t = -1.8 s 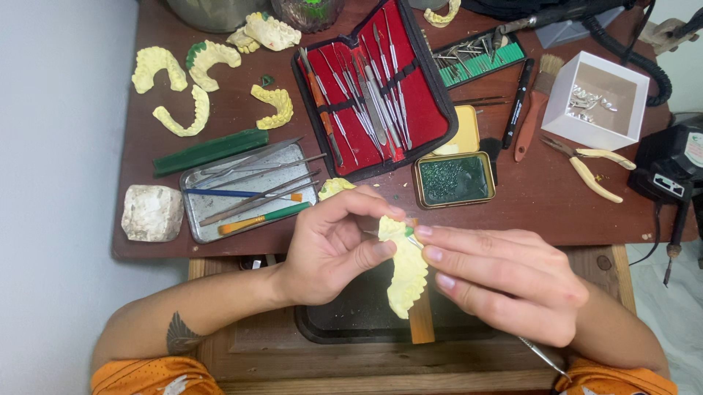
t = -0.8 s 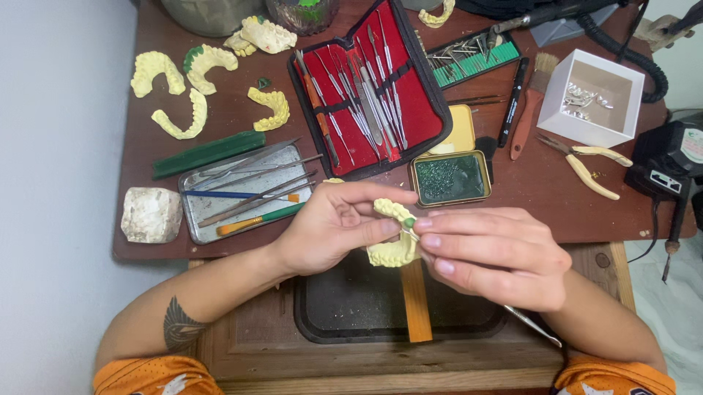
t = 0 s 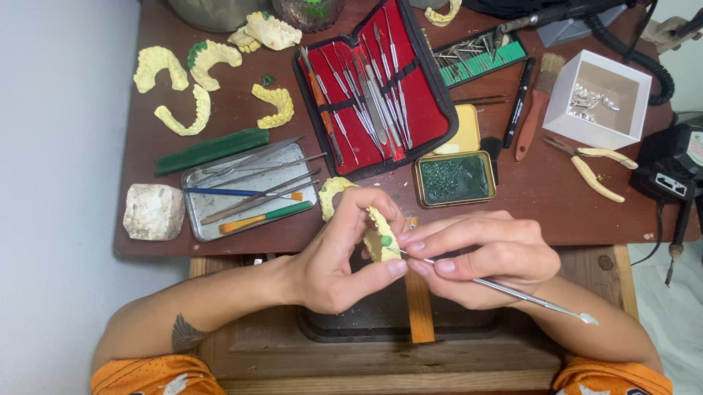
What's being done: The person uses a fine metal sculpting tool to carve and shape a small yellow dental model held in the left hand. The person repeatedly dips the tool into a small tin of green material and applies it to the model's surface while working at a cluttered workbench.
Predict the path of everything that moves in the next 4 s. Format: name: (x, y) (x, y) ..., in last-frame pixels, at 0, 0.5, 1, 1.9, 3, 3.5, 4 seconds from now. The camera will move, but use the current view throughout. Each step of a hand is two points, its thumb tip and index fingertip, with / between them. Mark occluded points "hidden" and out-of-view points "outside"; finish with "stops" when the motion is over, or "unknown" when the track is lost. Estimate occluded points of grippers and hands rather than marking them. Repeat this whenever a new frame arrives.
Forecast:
yellow dental model with a green wax tooth: (381, 237) (378, 246) (378, 246) (379, 254) (383, 241) stops
double-ended metal sculpting tool: (492, 285) (490, 287) (490, 293) (496, 320) (511, 285) (512, 284) (502, 293)
left hand: (400, 266)/(392, 219) (401, 270)/(392, 225) (399, 269)/(391, 227) (396, 275)/(394, 239) (404, 264)/(405, 175) (402, 263)/(406, 181) (399, 258)/(409, 193)
right hand: (408, 268)/(436, 269) (419, 279)/(441, 280) (418, 281)/(439, 284) (434, 306)/(433, 295) (414, 271)/(438, 268) (409, 266)/(442, 270) (415, 271)/(430, 275)

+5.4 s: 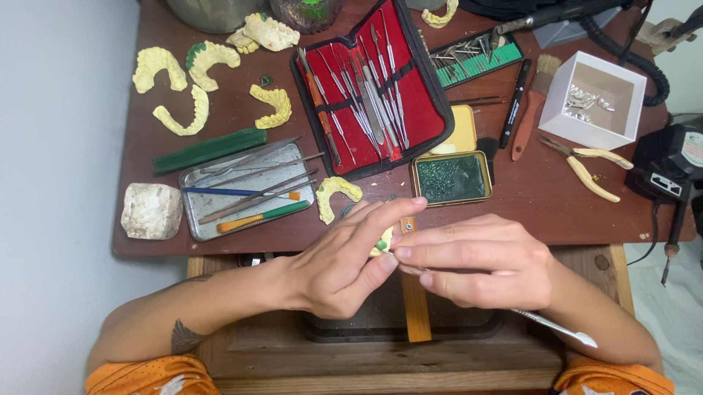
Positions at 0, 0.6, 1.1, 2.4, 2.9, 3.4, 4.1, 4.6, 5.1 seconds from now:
double-ended metal sculpting tool: (494, 303) (497, 283) (495, 290) (496, 264) (492, 273) (486, 282) (483, 297) (480, 285) (475, 283)
left hand: (393, 259)/(416, 208) (397, 261)/(415, 203) (395, 254)/(420, 206) (400, 246)/(402, 205) (394, 250)/(374, 220) (389, 255)/(365, 240) (390, 262)/(364, 249) (390, 260)/(361, 237) (389, 261)/(363, 241)
right hand: (422, 283)/(426, 276) (406, 271)/(437, 276) (410, 271)/(435, 279) (413, 259)/(442, 257) (408, 257)/(438, 260) (401, 269)/(432, 276) (421, 280)/(432, 282) (410, 284)/(428, 278) (412, 277)/(437, 279)

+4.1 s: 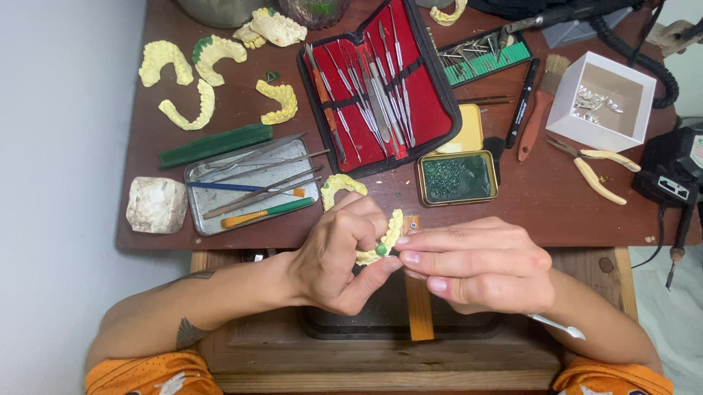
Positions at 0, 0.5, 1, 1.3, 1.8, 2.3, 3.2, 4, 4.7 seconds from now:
yellow dental model with a green wax tooth: (384, 242) (382, 231) (383, 236) (382, 233) (379, 223) (378, 215) (378, 216) (381, 244) (382, 255)
double-ended metal sculpting tool: (489, 297) (486, 285) (481, 283) (466, 293) (451, 292) (443, 290) (436, 287) (492, 285) (495, 285)
left hand: (395, 261)/(370, 247) (396, 258)/(367, 235) (395, 259)/(368, 240) (395, 254)/(367, 239) (389, 243)/(365, 230) (387, 236)/(366, 224) (385, 237)/(366, 226) (401, 261)/(371, 241) (400, 271)/(371, 251)
right hand: (427, 280)/(438, 282) (415, 283)/(434, 278) (417, 276)/(443, 278) (410, 272)/(429, 286) (425, 282)/(415, 250) (416, 273)/(412, 254) (407, 272)/(408, 267) (422, 269)/(442, 271) (424, 279)/(439, 283)

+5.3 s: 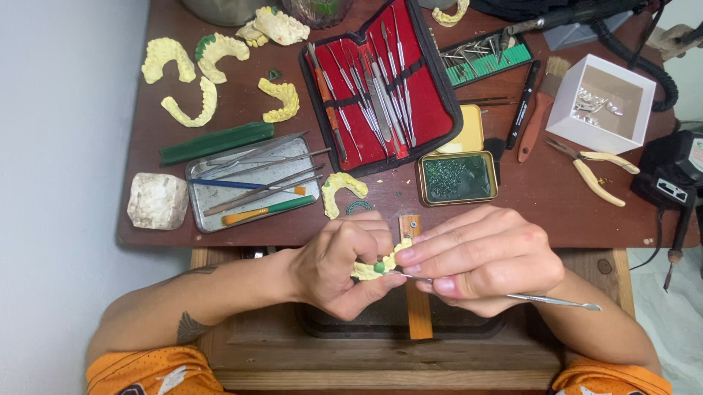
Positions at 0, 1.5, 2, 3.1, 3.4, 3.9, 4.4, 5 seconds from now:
yellow dental model with a green wax tooth: (380, 264) (385, 261) (382, 262) (383, 258) (383, 260) (383, 265) (391, 251) (391, 251)
double-ended metal sculpting tool: (495, 292) (496, 298) (504, 292) (517, 283) (517, 286) (517, 292) (500, 267) (495, 283)
left hand: (400, 278)/(371, 260) (405, 281)/(375, 255) (404, 277)/(376, 250) (404, 275)/(381, 246) (404, 278)/(381, 248) (408, 283)/(380, 253) (393, 259)/(410, 235) (388, 261)/(386, 233)
right hand: (423, 283)/(444, 291) (431, 285)/(451, 292) (433, 282)/(452, 287) (430, 277)/(453, 280) (430, 282)/(452, 284) (436, 288)/(452, 289) (418, 285)/(460, 262) (400, 289)/(474, 279)

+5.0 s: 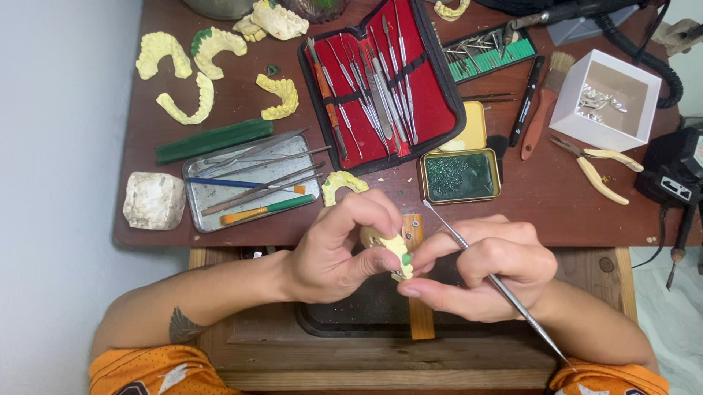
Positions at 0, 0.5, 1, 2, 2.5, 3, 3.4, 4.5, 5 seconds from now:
yellow dental model with a green wax tooth: (393, 252) (392, 255) (390, 255) (392, 244) (403, 238) (389, 233) (381, 263) (405, 245) (411, 253)
double-ended metal sculpting tool: (500, 285) (497, 286) (496, 283) (488, 290) (509, 272) (532, 237) (510, 249) (527, 268) (546, 287)
left hand: (391, 263)/(388, 234) (395, 271)/(389, 238) (397, 273)/(388, 240) (401, 273)/(401, 226) (404, 254)/(406, 229) (386, 243)/(395, 220) (407, 313)/(391, 247) (418, 291)/(406, 229) (417, 288)/(412, 256)
right hand: (402, 290)/(478, 281) (402, 296)/(476, 284) (402, 294)/(470, 281) (403, 283)/(470, 283) (416, 257)/(484, 264) (460, 228)/(473, 210) (443, 275)/(455, 256) (451, 273)/(470, 263) (460, 293)/(486, 287)

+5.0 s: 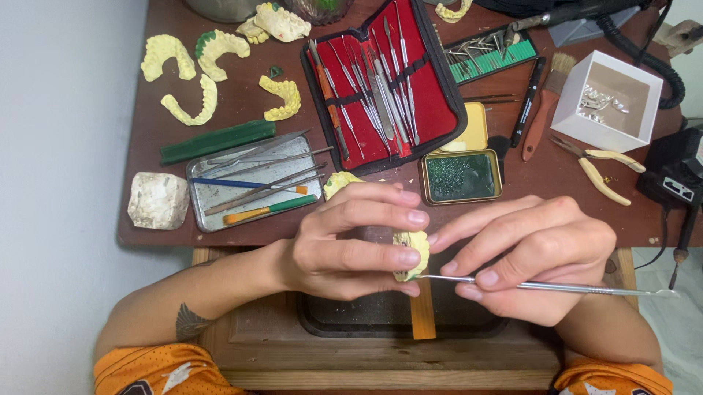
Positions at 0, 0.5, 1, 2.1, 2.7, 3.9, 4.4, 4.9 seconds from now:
yellow dental model with a green wax tooth: (411, 252) (409, 254) (409, 256) (411, 256) (412, 253) (415, 246) (397, 245) (400, 244)
double-ended metal sculpting tool: (545, 286) (543, 306) (543, 323) (556, 290) (559, 290) (563, 278) (528, 276) (525, 268)
left hand: (417, 287)/(411, 255) (414, 283)/(407, 269) (415, 281)/(406, 269) (414, 281)/(414, 268) (419, 286)/(414, 255) (419, 287)/(420, 245) (392, 268)/(399, 241) (393, 272)/(399, 254)
right hand: (460, 292)/(486, 287) (462, 300)/(486, 301) (453, 301)/(484, 308) (459, 294)/(499, 292) (463, 290)/(493, 288) (465, 284)/(492, 278) (448, 276)/(480, 272) (443, 272)/(474, 268)

